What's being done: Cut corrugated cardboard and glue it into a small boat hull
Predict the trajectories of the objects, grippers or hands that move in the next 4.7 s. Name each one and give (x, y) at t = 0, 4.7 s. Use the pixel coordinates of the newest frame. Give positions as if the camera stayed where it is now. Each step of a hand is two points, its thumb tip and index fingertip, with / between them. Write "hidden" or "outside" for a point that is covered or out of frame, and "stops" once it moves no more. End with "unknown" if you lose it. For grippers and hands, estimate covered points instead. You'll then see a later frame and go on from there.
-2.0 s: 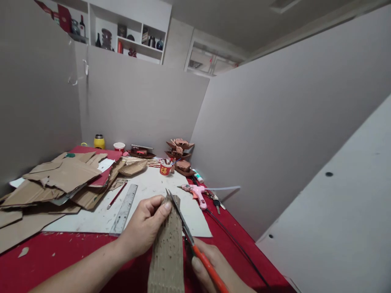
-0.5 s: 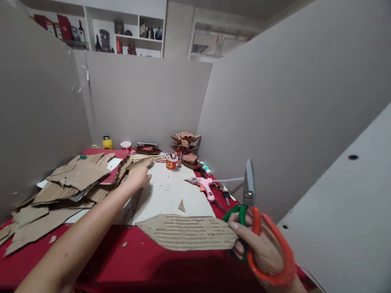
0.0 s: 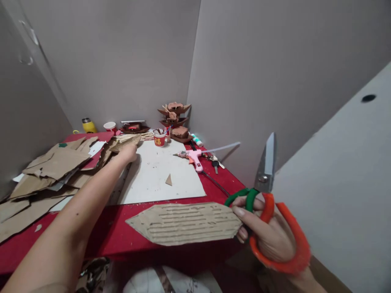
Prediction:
scissors with orange and green handles: (264, 195) (220, 194)
pointed corrugated cardboard strip: (185, 224) (144, 172)
left hand: (142, 153)/(141, 148) (171, 185)/(168, 181)
right hand: (231, 205)/(235, 208) (200, 202)/(199, 202)

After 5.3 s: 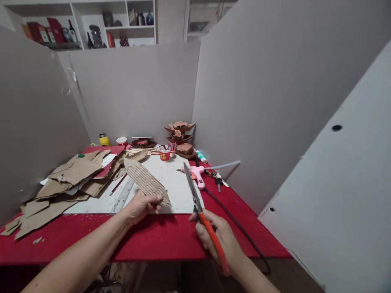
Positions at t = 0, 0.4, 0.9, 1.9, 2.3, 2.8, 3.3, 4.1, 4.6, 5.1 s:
scissors with orange and green handles: (200, 213) (199, 220) (173, 221) (160, 194) (155, 197) (152, 200) (155, 204) (154, 207) stops
pointed corrugated cardboard strip: (147, 181) (133, 177) (115, 175) (102, 165) (101, 163) (97, 166) (102, 167) (103, 167) (107, 172) (110, 173)
left hand: (164, 196)/(161, 195) (155, 193)/(154, 191) (140, 192)/(140, 194) (128, 172)/(129, 179) (128, 172)/(130, 177) (125, 174)/(127, 181) (126, 175)/(126, 181) (126, 176)/(127, 182) (125, 178)/(127, 180) (128, 181)/(130, 182)
right hand: (191, 223)/(191, 225) (190, 233)/(194, 232) (168, 237)/(174, 235) (153, 206)/(157, 207) (149, 210)/(157, 210) (145, 213)/(155, 213) (149, 217)/(156, 218) (147, 217)/(158, 223) (145, 215)/(155, 222) (145, 216)/(155, 224)

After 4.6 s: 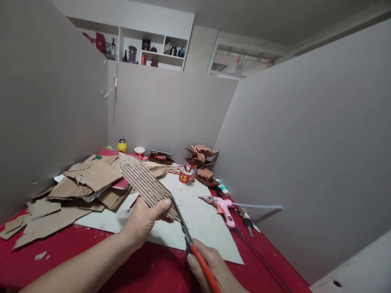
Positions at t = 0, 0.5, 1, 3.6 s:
scissors with orange and green handles: (189, 242) (190, 244) (193, 246) (274, 266)
pointed corrugated cardboard strip: (148, 186) (151, 188) (154, 194) (235, 236)
right hand: (186, 254)/(192, 265) (185, 255)/(193, 269) (189, 256)/(199, 274) (251, 277)/(247, 290)

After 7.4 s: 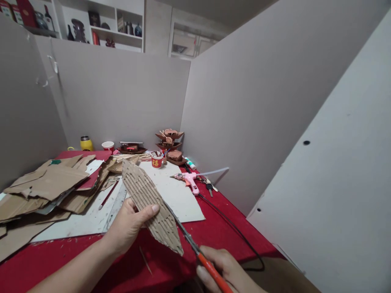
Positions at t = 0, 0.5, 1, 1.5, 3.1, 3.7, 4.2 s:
scissors with orange and green handles: (198, 253) (199, 256) (196, 256) (194, 254) (193, 255) stops
pointed corrugated cardboard strip: (151, 207) (158, 214) (159, 223) (157, 223) (165, 245) (167, 255) (167, 261)
left hand: (159, 206)/(160, 205) (166, 214)/(167, 209) (160, 206)/(160, 204) (158, 202)/(159, 200) (159, 202)/(159, 202) (159, 206)/(161, 208) (163, 214)/(164, 223)
right hand: (196, 270)/(200, 277) (196, 272)/(196, 282) (196, 275)/(194, 283) (192, 274)/(188, 276) (188, 271)/(187, 281) (188, 274)/(190, 286) (186, 274)/(188, 280)

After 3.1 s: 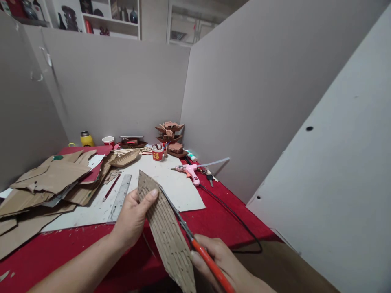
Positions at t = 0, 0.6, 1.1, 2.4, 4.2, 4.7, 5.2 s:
scissors with orange and green handles: (193, 240) (192, 240) (191, 241) (194, 249) (169, 211) (176, 204) (210, 192)
pointed corrugated cardboard strip: (166, 231) (168, 240) (168, 245) (161, 254) hidden outside (131, 204)
left hand: (159, 192)/(160, 193) (160, 196)/(162, 198) (164, 203)/(165, 212) (161, 200)/(165, 212) unknown
right hand: (189, 254)/(188, 263) (188, 257)/(190, 267) (187, 256)/(189, 262) (189, 264)/(198, 274) (170, 224)/(175, 225) (157, 231)/(159, 225) (185, 207)/(191, 205)

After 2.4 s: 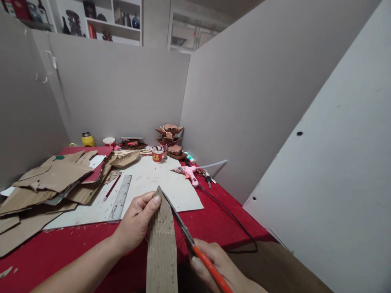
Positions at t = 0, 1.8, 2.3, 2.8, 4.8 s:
scissors with orange and green handles: (193, 245) (169, 210) (177, 202) (208, 190) hidden
pointed corrugated cardboard strip: (162, 248) hidden outside (134, 201) (111, 171)
right hand: (189, 259)/(196, 269) (170, 222)/(175, 223) (159, 226)/(160, 222) (185, 204)/(191, 203) unknown

